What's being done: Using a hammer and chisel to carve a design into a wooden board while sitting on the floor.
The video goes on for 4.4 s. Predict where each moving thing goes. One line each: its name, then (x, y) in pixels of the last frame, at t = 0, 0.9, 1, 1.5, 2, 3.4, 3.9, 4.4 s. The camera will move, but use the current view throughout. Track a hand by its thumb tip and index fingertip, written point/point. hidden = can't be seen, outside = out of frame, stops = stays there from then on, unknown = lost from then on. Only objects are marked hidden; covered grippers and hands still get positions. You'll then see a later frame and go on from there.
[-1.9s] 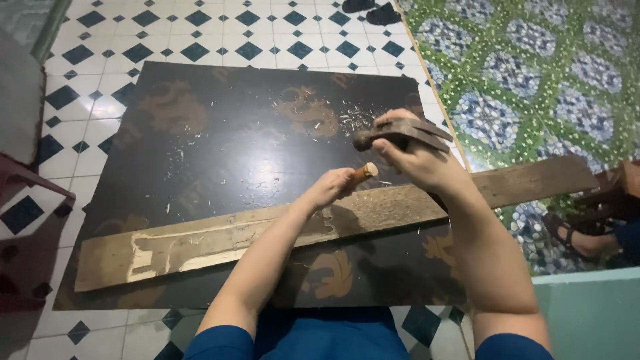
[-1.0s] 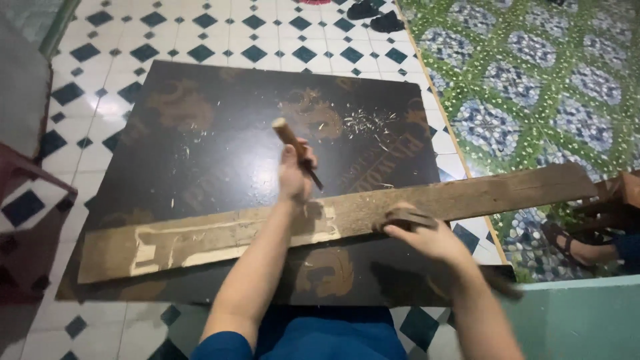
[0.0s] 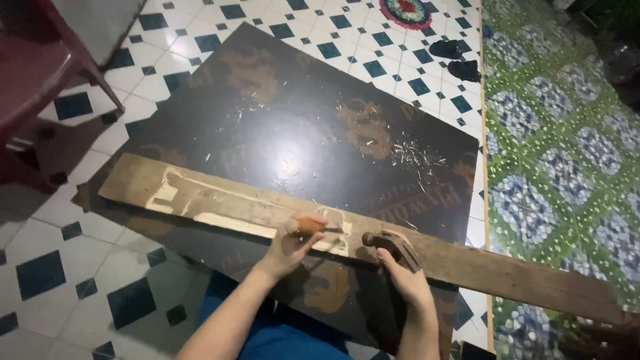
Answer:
claw hammer with wooden handle: (397, 250) (414, 268) (408, 271) (389, 227) (407, 212) (442, 201) (453, 213) (448, 225)
wood-handled chisel: (313, 227) (333, 241) (333, 237) (340, 219) (341, 196) (368, 214) (370, 204) (363, 178)
left hand: (325, 237)/(325, 224) (346, 240)/(345, 232) (344, 239)/(346, 229) (353, 233)/(345, 221) (351, 208)/(344, 200) (377, 232)/(361, 217) (381, 221)/(371, 204) (377, 186)/(368, 166)
right hand: (380, 254)/(383, 233) (392, 281)/(385, 230) (381, 284)/(372, 229) (360, 233)/(363, 210) (384, 218)/(385, 198) (411, 206)/(420, 190) (424, 213)/(427, 208) (424, 227)/(429, 205)

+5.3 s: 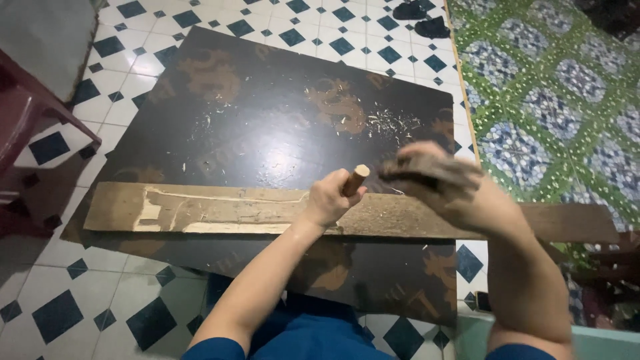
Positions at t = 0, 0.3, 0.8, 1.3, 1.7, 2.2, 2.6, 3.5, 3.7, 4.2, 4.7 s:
claw hammer with wooden handle: (430, 176) (404, 159) (417, 191) (421, 203) (415, 206) (415, 185) (410, 167) (424, 201) (420, 203) (411, 203) (407, 192)
wood-handled chisel: (350, 185) (347, 182) (317, 174) (299, 180) (320, 185) (336, 192) (349, 193) (330, 173) (327, 176) (319, 188) (320, 188)
left hand: (367, 191)/(343, 190) (364, 186)/(344, 188) (324, 151)/(325, 159) (271, 158)/(289, 159) (315, 168)/(325, 167) (348, 191)/(348, 183) (364, 198)/(360, 189) (337, 170)/(337, 157) (336, 171)/(334, 158) (331, 178)/(323, 174) (333, 185)/(329, 182)
right hand: (402, 180)/(396, 168) (371, 168)/(380, 164) (396, 204)/(399, 193) (400, 210)/(402, 196) (392, 213)/(392, 200) (391, 189)/(393, 177) (383, 174)/(390, 170) (400, 206)/(402, 195) (394, 211)/(396, 192) (386, 213)/(384, 189) (378, 203)/(376, 175)

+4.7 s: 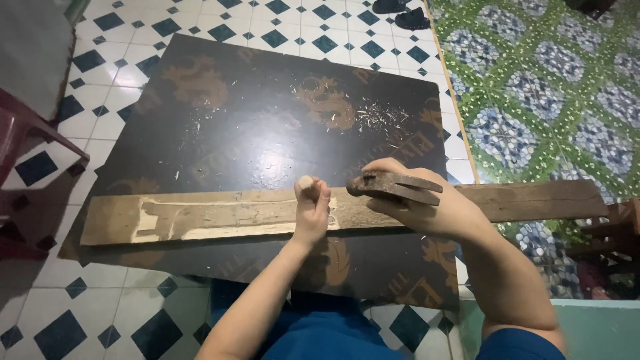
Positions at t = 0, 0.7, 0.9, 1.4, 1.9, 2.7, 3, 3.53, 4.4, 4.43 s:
claw hammer with wooden handle: (396, 189) (352, 173) (369, 188) (425, 222) (423, 209) (384, 191) (384, 191) (425, 212) (422, 232) (421, 230)
wood-handled chisel: (312, 191) (317, 197) (307, 203) (322, 202) (332, 194) (342, 203) (343, 200) (311, 196) (330, 200) (330, 200)
left hand: (325, 187)/(321, 184) (339, 198)/(331, 198) (318, 195)/(321, 199) (338, 213)/(342, 195) (341, 206)/(343, 195) (348, 214)/(349, 206) (355, 207)/(351, 199) (323, 189)/(318, 188) (338, 212)/(345, 188) (339, 212)/(345, 189)
right hand: (369, 202)/(365, 174) (327, 184)/(321, 168) (348, 198)/(356, 192) (408, 229)/(411, 210) (403, 215)/(402, 193) (356, 195)/(360, 183) (362, 202)/(357, 183) (403, 220)/(409, 204) (405, 241)/(407, 218) (401, 238)/(404, 216)

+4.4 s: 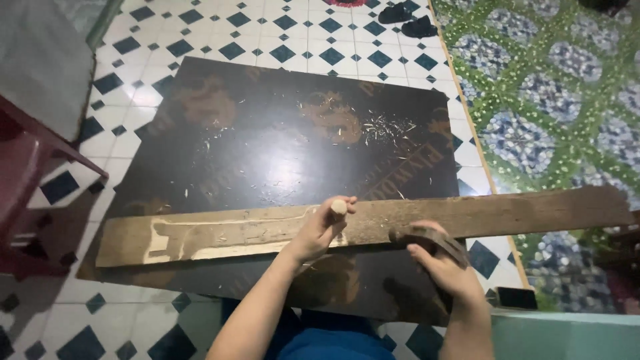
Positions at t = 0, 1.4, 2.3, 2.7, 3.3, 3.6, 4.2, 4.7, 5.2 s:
claw hammer with wooden handle: (430, 241) (434, 238) (387, 205) (370, 202) (431, 237) (432, 243) (414, 218) (384, 209) (381, 225)
wood-handled chisel: (337, 212) (319, 206) (335, 210) (336, 211) (314, 199) (323, 203) (329, 213) (345, 217) (321, 195)
left hand: (346, 224)/(352, 201) (340, 204)/(321, 203) (351, 207)/(336, 209) (351, 204)/(342, 197) (328, 194)/(323, 189) (329, 198)/(329, 190) (344, 211)/(337, 202) (355, 215)/(353, 201) (333, 186)/(328, 181)
right hand: (410, 249)/(413, 227) (407, 245)/(411, 221) (358, 221)/(359, 188) (355, 211)/(349, 199) (408, 249)/(410, 231) (405, 250)/(406, 231) (378, 223)/(374, 192) (370, 220)/(367, 202) (364, 240)/(375, 228)

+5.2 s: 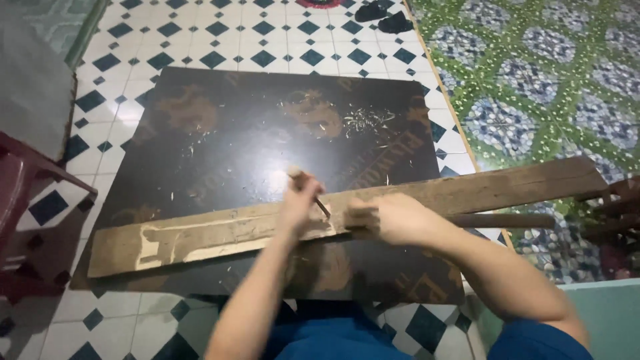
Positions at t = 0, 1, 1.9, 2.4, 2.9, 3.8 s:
claw hammer with wooden handle: (368, 216) (409, 253) (384, 198) (406, 211) (431, 231) (393, 193)
wood-handled chisel: (309, 192) (326, 201) (344, 207) (300, 181) (320, 196) (328, 197)
left hand: (320, 182)/(314, 177) (320, 183)/(337, 207) (360, 201)/(353, 194) (270, 160)/(301, 159) (303, 181)/(333, 191) (314, 187)/(340, 197)
right hand: (353, 232)/(363, 219) (383, 269)/(381, 246) (357, 217)/(350, 184) (382, 221)/(382, 200) (405, 240)/(407, 219) (353, 203)/(352, 157)

